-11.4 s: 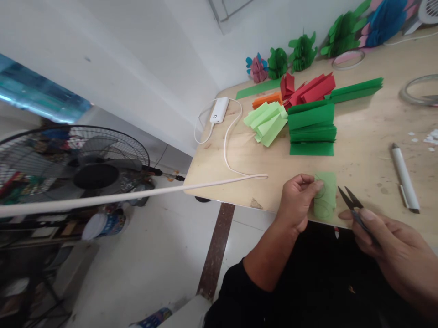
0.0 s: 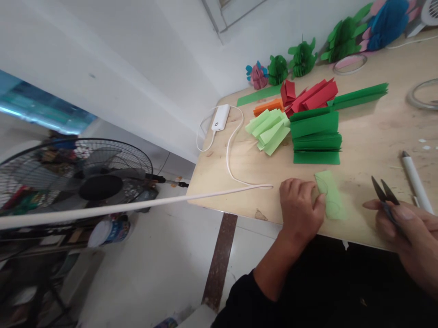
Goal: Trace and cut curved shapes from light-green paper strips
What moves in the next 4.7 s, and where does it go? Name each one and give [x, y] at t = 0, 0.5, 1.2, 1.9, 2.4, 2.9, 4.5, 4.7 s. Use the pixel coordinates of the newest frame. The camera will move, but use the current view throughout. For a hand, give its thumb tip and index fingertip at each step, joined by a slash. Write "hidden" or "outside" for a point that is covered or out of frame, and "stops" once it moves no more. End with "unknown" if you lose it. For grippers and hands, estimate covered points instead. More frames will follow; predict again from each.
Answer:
small blue-handled snips: [389, 203] [375, 188] [340, 175] [366, 178] [370, 190] hidden [351, 196] [351, 196]
left hand: [321, 195]/[317, 189] [328, 194]/[321, 185] [323, 192]/[321, 187] [336, 188]/[332, 189] [330, 185]/[327, 187] [329, 185]/[325, 188] [335, 187]/[331, 197] [335, 187]/[330, 196]
right hand: [386, 212]/[369, 217] [366, 201]/[358, 200] [329, 176]/[336, 183] [344, 184]/[346, 186] [373, 191]/[352, 197] unknown

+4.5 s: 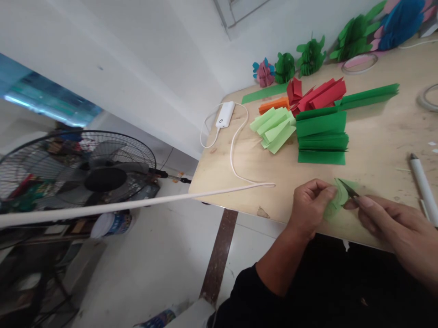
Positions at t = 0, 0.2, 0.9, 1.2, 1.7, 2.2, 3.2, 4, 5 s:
left hand: [341, 187]/[335, 196] [340, 186]/[335, 196] [339, 187]/[335, 196] [339, 188]/[334, 197] [336, 188]/[333, 197] [338, 188]/[333, 197] [338, 187]/[333, 196] [334, 183]/[330, 192] [350, 192]/[336, 197]
right hand: [360, 201]/[354, 213] [356, 198]/[354, 216] [354, 199]/[347, 208] [354, 200]/[346, 207] [355, 201]/[347, 209] [352, 201]/[346, 209] [353, 200]/[347, 208] [359, 201]/[349, 212] unknown

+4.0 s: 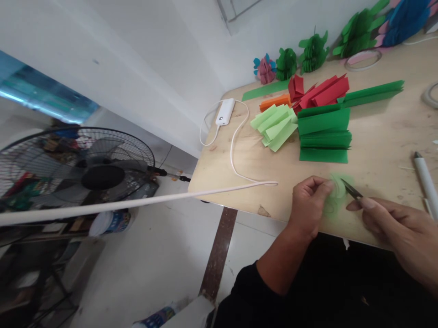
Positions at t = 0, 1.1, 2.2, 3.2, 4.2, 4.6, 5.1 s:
small light-green paper strip with traced curves: [336, 195] [345, 192] [343, 185] [346, 188] [346, 193] stops
left hand: [337, 181]/[332, 191] [354, 191]/[340, 195] [352, 188]/[339, 194] [350, 190]/[338, 196] [349, 193]/[337, 199] [351, 192]/[338, 199] [353, 191]/[339, 198]

